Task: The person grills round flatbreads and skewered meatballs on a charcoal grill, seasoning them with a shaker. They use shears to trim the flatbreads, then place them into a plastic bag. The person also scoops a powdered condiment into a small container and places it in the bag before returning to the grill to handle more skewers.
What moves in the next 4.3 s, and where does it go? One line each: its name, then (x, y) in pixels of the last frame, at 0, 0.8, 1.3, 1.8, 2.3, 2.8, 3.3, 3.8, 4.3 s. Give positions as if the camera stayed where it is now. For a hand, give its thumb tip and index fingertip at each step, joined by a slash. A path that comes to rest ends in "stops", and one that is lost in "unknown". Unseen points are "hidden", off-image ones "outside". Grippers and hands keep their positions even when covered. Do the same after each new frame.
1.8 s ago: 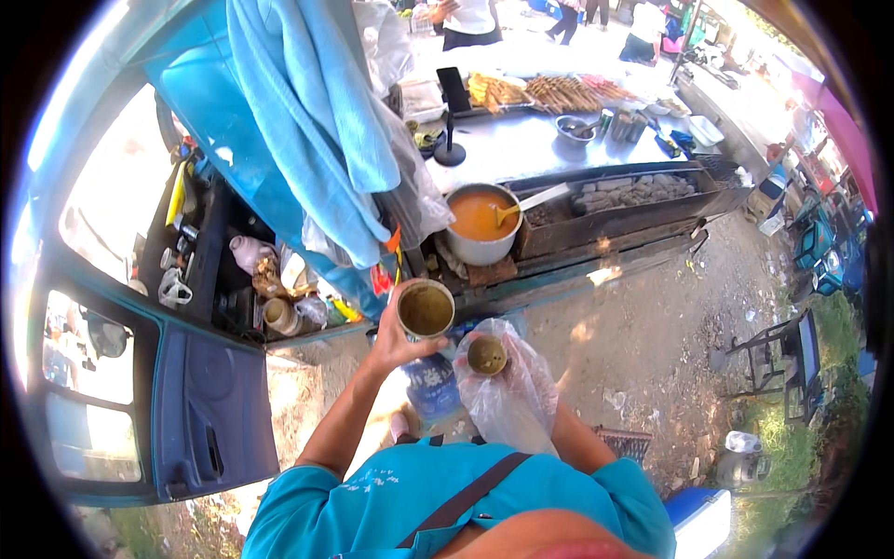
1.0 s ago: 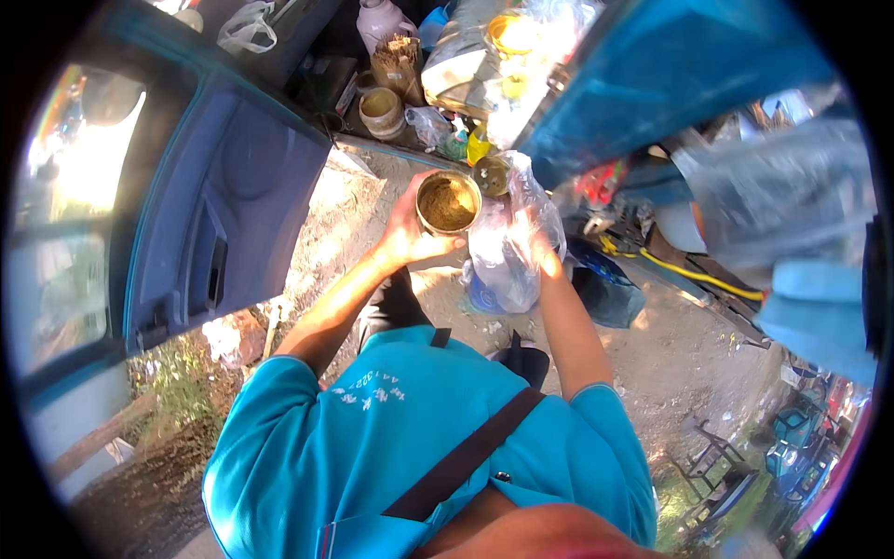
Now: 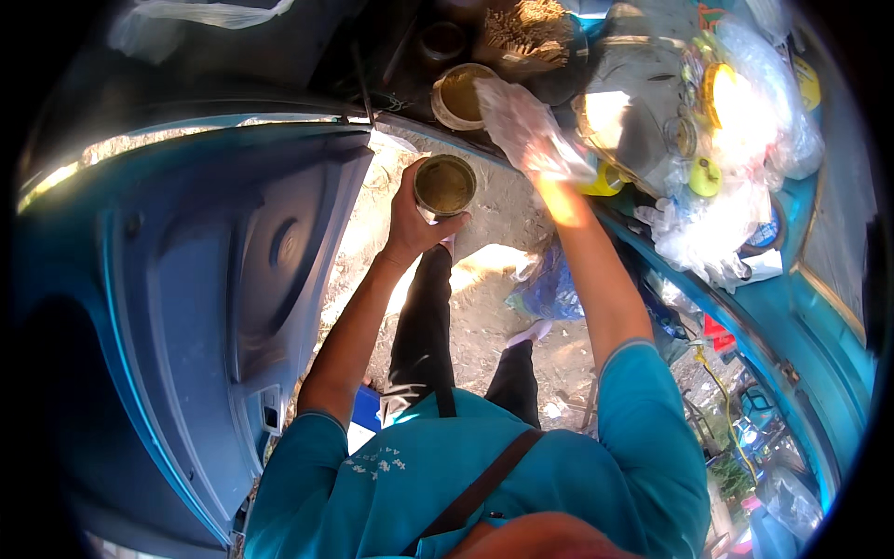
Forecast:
steel spice shaker can: (444, 186) (435, 119) (457, 101) (464, 95) (469, 96) (470, 94) (453, 103) (436, 110) (455, 104)
clear plastic bag: (528, 129) (506, 101) (522, 101) (527, 97) (528, 100) (528, 100) (540, 107) (499, 103) (536, 108)
left hand: (467, 217)/(433, 160) (450, 141)/(419, 108) (457, 124)/(438, 87) (465, 116)/(449, 78) (467, 116)/(453, 79) (469, 116)/(451, 77) (468, 126)/(434, 84) (452, 129)/(418, 95) (457, 126)/(433, 89)
right hand: (496, 131)/(497, 114) (462, 93)/(467, 84) (482, 73)/(477, 77) (489, 71)/(489, 70) (490, 79)/(495, 72) (500, 83)/(495, 78) (520, 88)/(517, 80) (454, 92)/(456, 88) (492, 88)/(491, 85)

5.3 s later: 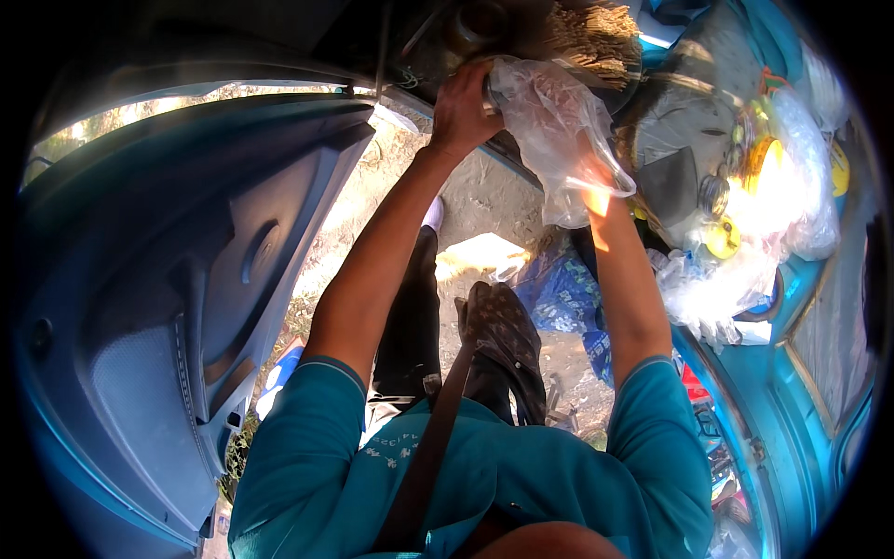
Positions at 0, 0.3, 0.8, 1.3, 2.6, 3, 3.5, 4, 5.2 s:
steel spice shaker can: (493, 95) (492, 94) (449, 140) (431, 165) (619, 487) (614, 534) (659, 480) (710, 437) (770, 386)
perforated steel shaker lid: (711, 194) (711, 194) (711, 194) (711, 194) (635, 527) (627, 558) (668, 497) (715, 449) (774, 393)
clear plastic bag: (555, 126) (584, 121) (528, 122) (513, 105) (555, 203) (555, 203) (555, 203) hidden hidden
left hand: (506, 111)/(491, 62) (497, 119)/(474, 69) (472, 158)/(432, 112) (461, 188)/(424, 140) (598, 514)/(635, 498) (620, 557)/(620, 539) (658, 502)/(665, 487) (703, 460)/(716, 455) (711, 467)/(708, 464)
right hand: (534, 107)/(536, 82) (564, 98)/(564, 76) (510, 113)/(510, 89) (510, 103)/(513, 88) (618, 541)/(652, 524) outside (671, 503)/(678, 497) (717, 460)/(718, 450) (712, 434)/(712, 426)

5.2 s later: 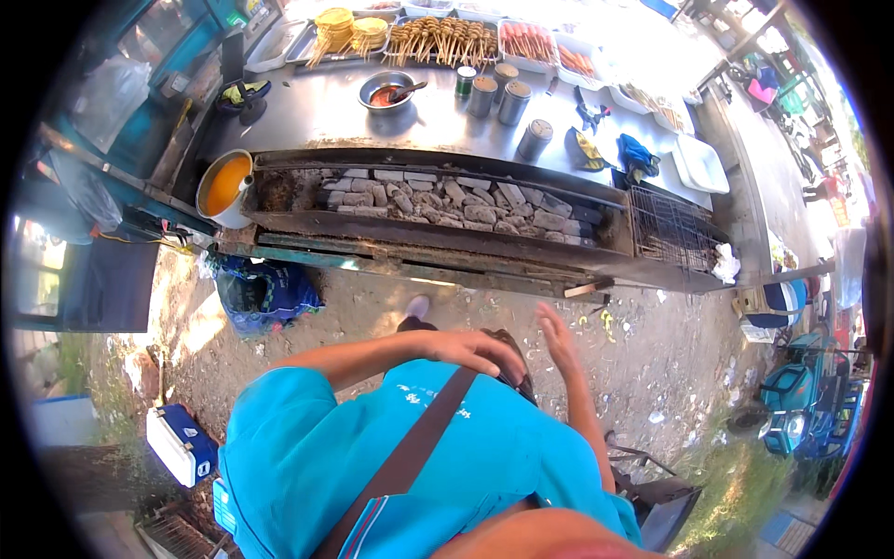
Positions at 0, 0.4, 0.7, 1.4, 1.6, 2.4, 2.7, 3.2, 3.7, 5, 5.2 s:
bunch of golden-brown spiral skewers: (430, 39) (430, 39) (430, 39) (440, 37) (441, 33) (438, 1) (415, 14) (463, 200) (465, 195) (456, 211) (455, 215)
left hand: (514, 358)/(528, 364) (532, 233)/(541, 218) (437, 72)/(425, 67) (440, 57)/(436, 59) (441, 56)/(437, 59) (432, 31)/(438, 37) (418, 59)/(420, 63) (453, 276)/(457, 277) (466, 253)/(467, 256) (454, 282)/(446, 280) (456, 288)/(441, 283)
right hand: (545, 323)/(542, 313) (567, 396)/(570, 393) (554, 366)/(558, 368) (534, 353)/(539, 358) (532, 354)/(537, 359) (531, 341)/(536, 344) (534, 333)/(540, 333) (506, 303)/(502, 301) (482, 259)/(478, 266) (549, 55)/(556, 61) (534, 49)/(548, 50)

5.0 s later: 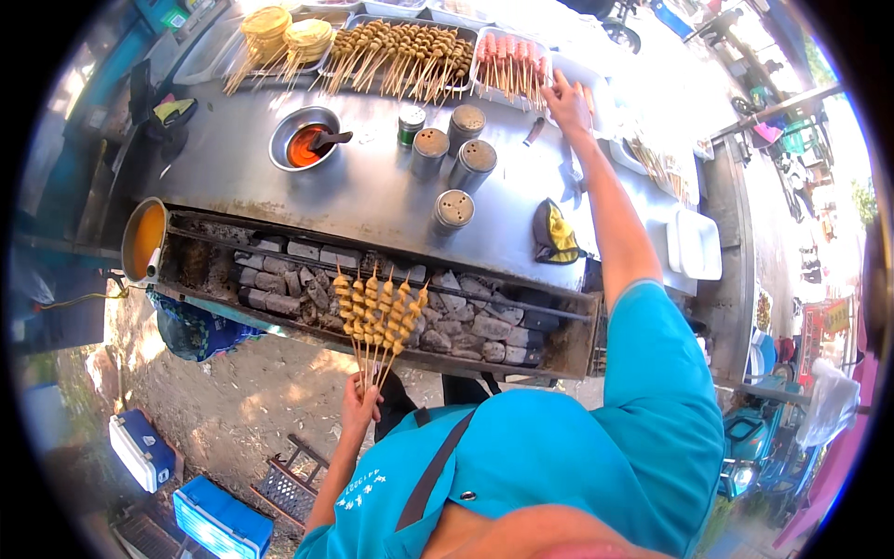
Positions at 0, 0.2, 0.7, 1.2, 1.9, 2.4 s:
bunch of golden-brown spiral skewers: (377, 313) (377, 314) (380, 313) (382, 312) (377, 310) (355, 352)
pair of pink sausage skewers: (535, 63) (526, 55) (541, 44) (451, 319) (421, 327) (421, 327)
left hand: (374, 388)/(367, 378) (375, 394)/(362, 379) (371, 391)/(358, 374) (368, 377)/(373, 365) (364, 367)/(366, 359) (278, 378)/(300, 347)
right hand: (536, 90)/(544, 96) (518, 73)/(538, 75) (540, 102)/(535, 108) (450, 391)/(448, 395) (462, 289)/(476, 264) (309, 384)/(297, 348)

